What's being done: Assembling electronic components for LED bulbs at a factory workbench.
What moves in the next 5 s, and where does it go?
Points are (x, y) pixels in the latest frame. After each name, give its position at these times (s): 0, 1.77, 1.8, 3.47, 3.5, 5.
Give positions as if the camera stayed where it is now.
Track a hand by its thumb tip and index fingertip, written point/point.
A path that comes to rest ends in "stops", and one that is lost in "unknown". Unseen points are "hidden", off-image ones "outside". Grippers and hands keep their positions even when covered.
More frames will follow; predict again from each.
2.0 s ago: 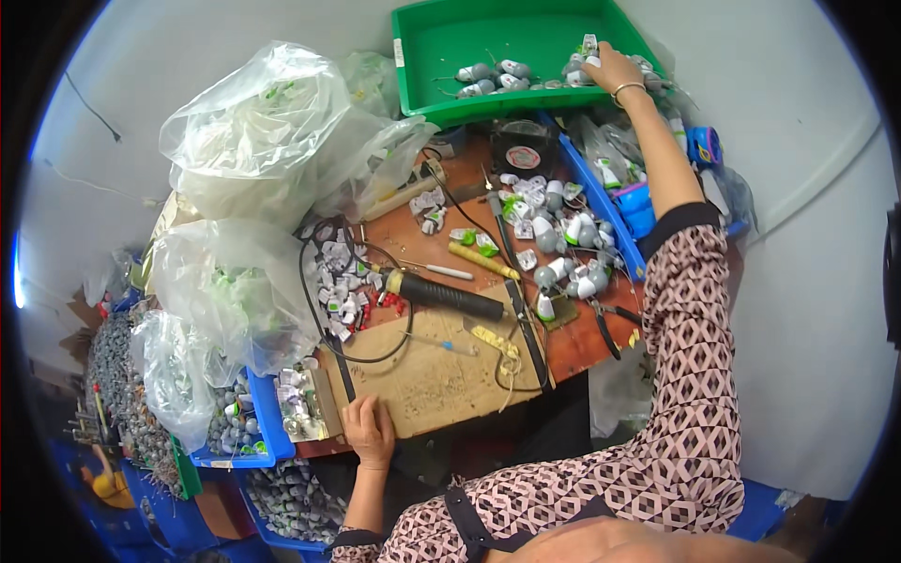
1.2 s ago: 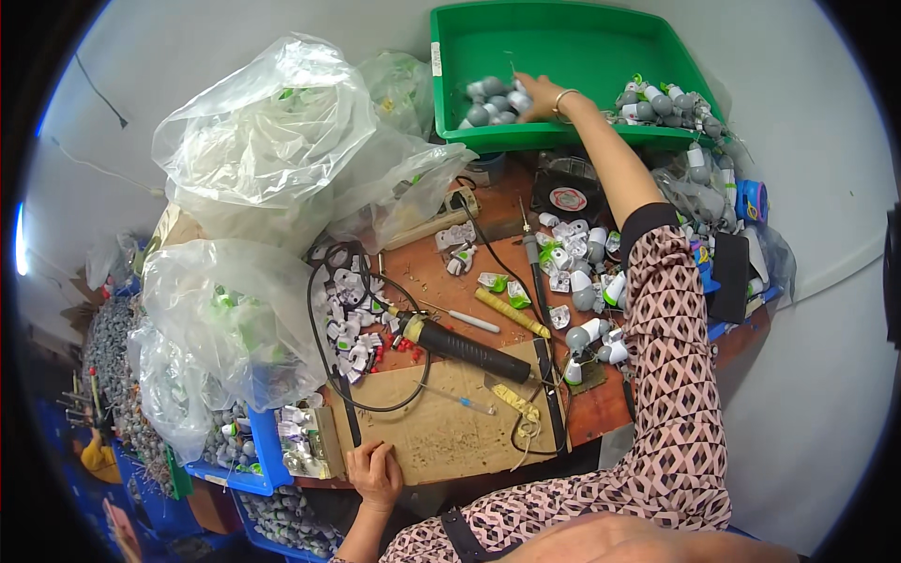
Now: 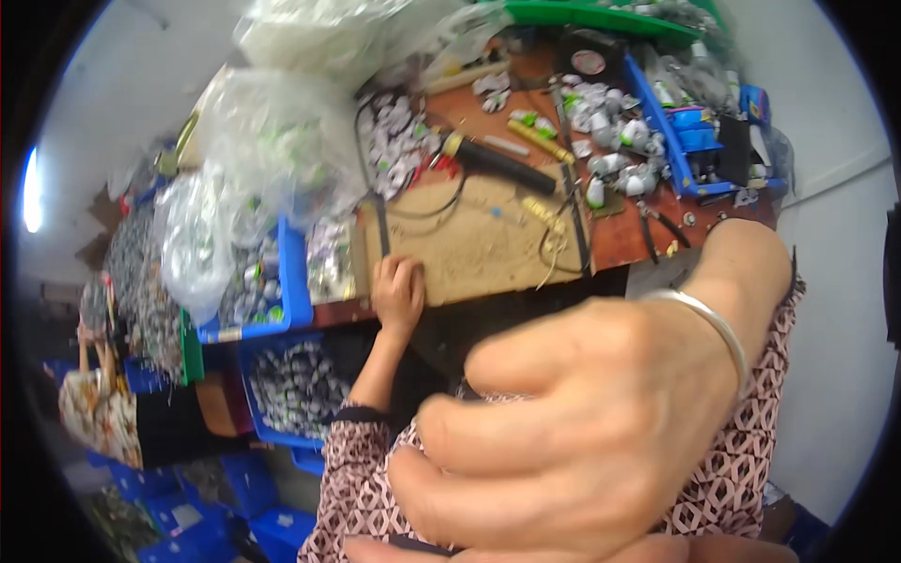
grey bulb assembly with wire and green-white end: hidden hidden hidden (430, 276) (434, 274) (442, 225)
left hand: (414, 271)/(414, 265) (264, 287)/(259, 275) (265, 286)/(259, 275) (426, 255)/(438, 248) (429, 255)/(440, 248) (405, 249)/(398, 229)
right hand: (451, 455)/(384, 476) (469, 271)/(460, 271) (468, 272)/(459, 272) (470, 233)/(447, 236) (471, 233)/(451, 235) (442, 167)/(440, 165)

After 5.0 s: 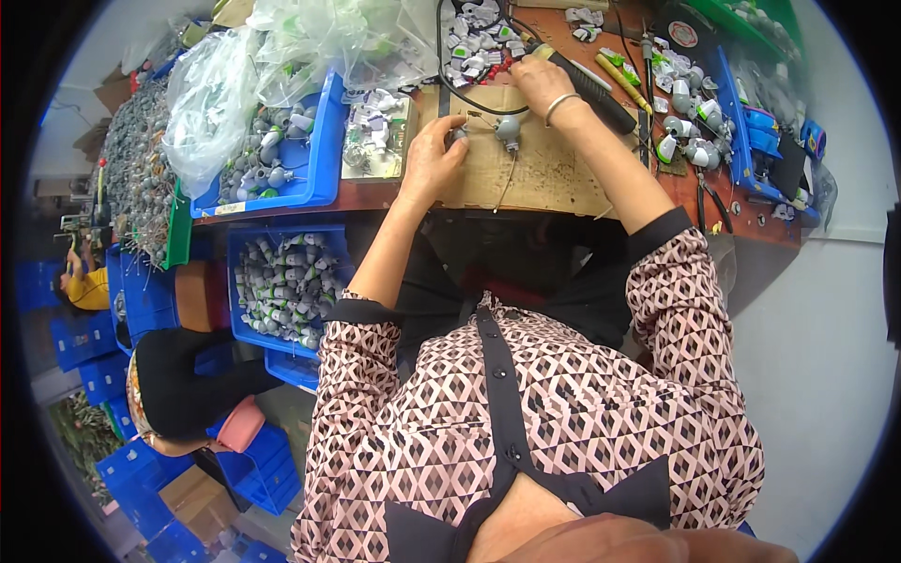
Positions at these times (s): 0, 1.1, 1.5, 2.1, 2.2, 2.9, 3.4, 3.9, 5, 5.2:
small white plastic shell: hidden (557, 10) (538, 115) (512, 163) (510, 165) (514, 161) (512, 172) (514, 175) (537, 157) (532, 163)
left hand: (465, 142)/(461, 120) (457, 148)/(453, 127) (468, 144)/(464, 123) (503, 152)/(512, 158) (498, 152)/(508, 156) (509, 157)/(511, 158) (502, 153)/(507, 169) (502, 160)/(509, 167) (511, 163)/(531, 136) (524, 163)/(545, 149)
right hand: (522, 74)/(518, 73) (570, 14)/(562, 17) (550, 115)/(538, 116) (522, 156)/(511, 168) (523, 156)/(510, 168) (530, 160)/(516, 163) (527, 167)/(512, 171) (529, 170)/(516, 172) (546, 101)/(544, 93) (577, 153)/(578, 149)

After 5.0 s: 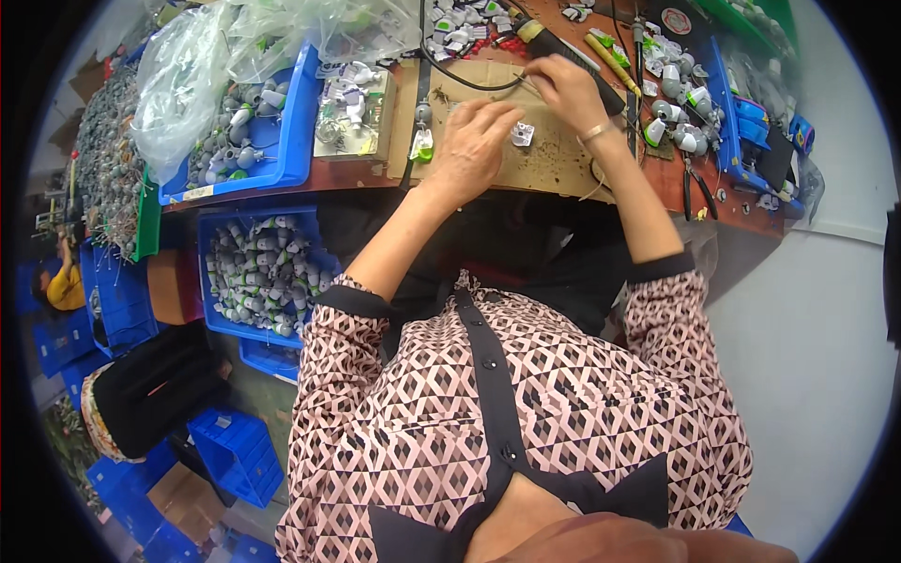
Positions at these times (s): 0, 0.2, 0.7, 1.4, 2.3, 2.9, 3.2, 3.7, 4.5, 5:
grey bulb assembly with wire and green-white end: (483, 106) (483, 106) (483, 106) (483, 106) (449, 135) (366, 82) (348, 126) (472, 211) (473, 205) (481, 223)
small white plastic shell: (522, 135) (517, 141) (503, 155) stops
left hand: (495, 141)/(517, 113) (508, 141)/(531, 128) (501, 168)/(503, 138) (492, 165)/(492, 144) (473, 147)/(464, 110) (362, 89)/(372, 58) (340, 139)/(355, 98) (459, 164)/(487, 175) (499, 214)/(492, 198) (484, 188)/(491, 194)
right hand: (534, 78)/(532, 70) (564, 133)/(566, 129) (520, 151)/(521, 143) (511, 158)/(509, 145) (527, 130)/(510, 123) (406, 106)/(394, 84) (420, 121)/(420, 132) (511, 168)/(506, 188) (514, 178)/(509, 200) (512, 179)/(506, 200)

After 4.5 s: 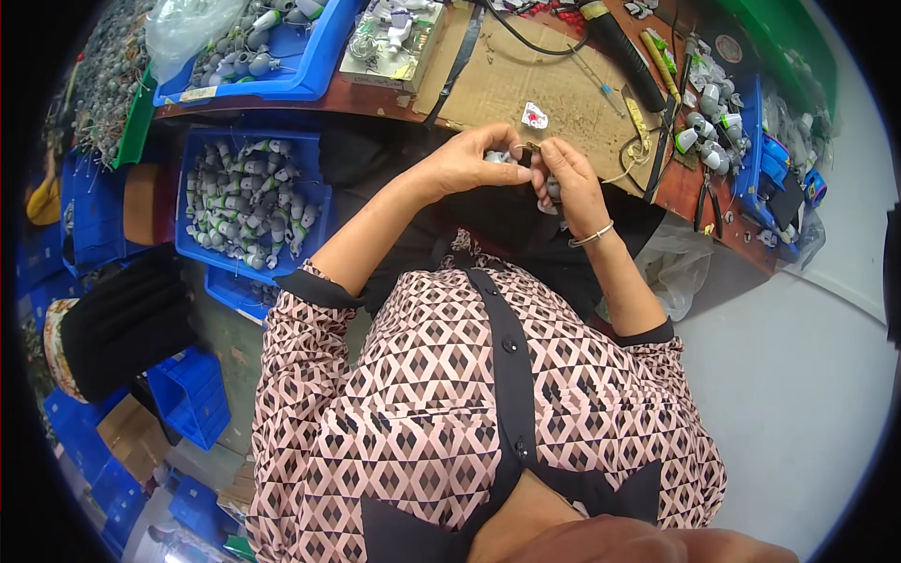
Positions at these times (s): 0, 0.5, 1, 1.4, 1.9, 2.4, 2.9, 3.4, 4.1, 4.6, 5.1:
grey bulb assembly with wire and green-white end: (500, 159) (503, 179) (499, 187) (514, 176) (512, 142) (519, 146) (524, 151) (525, 156) (515, 148) (485, 155) (485, 157)
small white plastic shell: (535, 117) (535, 117) (535, 117) (535, 117) (535, 117) (535, 117) (535, 117) (533, 120) (530, 120) (508, 120) (506, 122)
left hand: (527, 173)/(520, 156) (517, 144)/(521, 153) (512, 156)/(515, 166) (523, 145)/(529, 143) (529, 138)/(527, 135) (530, 143)/(522, 133) (527, 144)/(522, 137) (520, 129)/(529, 104) (520, 136)/(529, 111) (505, 121)/(509, 115) (503, 123)/(505, 117)
right hand: (548, 142)/(536, 163) (546, 143)/(532, 163) (540, 146)/(531, 163) (542, 142)/(539, 157) (542, 126)/(549, 131) (536, 121)/(547, 129) (533, 119)/(549, 132) (533, 119)/(552, 136) (533, 127)/(536, 132) (509, 150)/(513, 134) (514, 151)/(526, 123)

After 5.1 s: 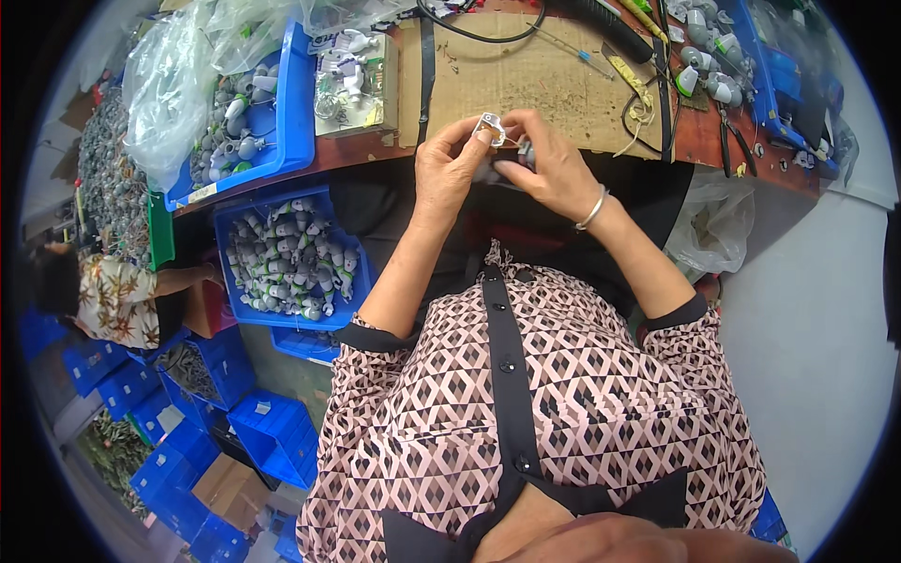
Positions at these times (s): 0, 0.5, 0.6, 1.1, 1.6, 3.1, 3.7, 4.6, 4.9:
grey bulb assembly with wire and green-white end: (486, 169) (483, 184) (481, 187) (481, 194) (486, 195) (482, 231) (446, 207) (449, 163) (460, 142)
small white plastic shell: (490, 129) (497, 149) (496, 155) (496, 162) (503, 167) (487, 194) (432, 178) (432, 130) (441, 109)
black corded electric screwdriver: (602, 21) (602, 21) (602, 21) (602, 21) (602, 21) (602, 21) outside outside outside
left hand: (488, 132)/(490, 123) (492, 151)/(497, 143) (493, 157)/(495, 147) (497, 165)/(498, 151) (502, 168)/(503, 154) (485, 165)/(506, 177) (412, 146)/(440, 148) (405, 111)/(432, 108) (414, 87)/(441, 88)
right hand: (509, 155)/(510, 124) (525, 161)/(517, 141) (522, 160)/(517, 145) (521, 165)/(520, 148) (521, 165)/(525, 153) (494, 162)/(468, 118) outside outside outside

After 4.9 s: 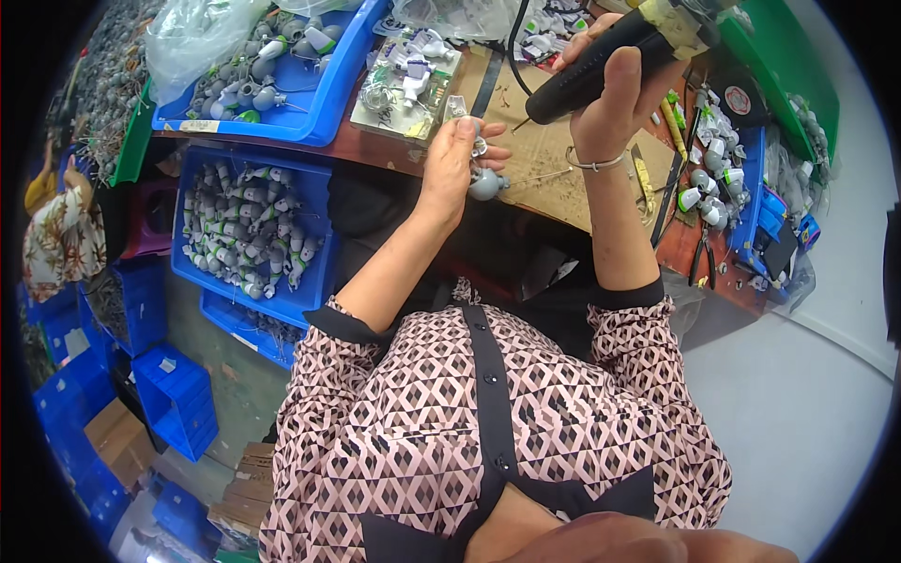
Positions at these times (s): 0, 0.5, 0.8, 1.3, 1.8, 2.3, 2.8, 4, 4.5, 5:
grey bulb assembly with wire and green-white end: (483, 184) (504, 185) (502, 184) (502, 183) (501, 183) (498, 185) stops
small white plastic shell: (479, 146) (499, 149) stops
black corded electric screwdriver: (612, 59) (631, 76) (639, 88) (637, 95) (636, 102) (644, 102) (640, 97) (605, 113) (610, 112) (615, 107)
left hand: (465, 116)/(485, 126) (487, 115)/(506, 131) stops
right hand: (636, 50)/(666, 10) (638, 85)/(667, 40) (650, 103)/(676, 54) (644, 115)/(660, 61) (642, 128)/(639, 61) (674, 131)/(663, 60) (697, 117)/(641, 55) (586, 152)/(608, 42) (609, 152)/(589, 67) (630, 145)/(604, 67)

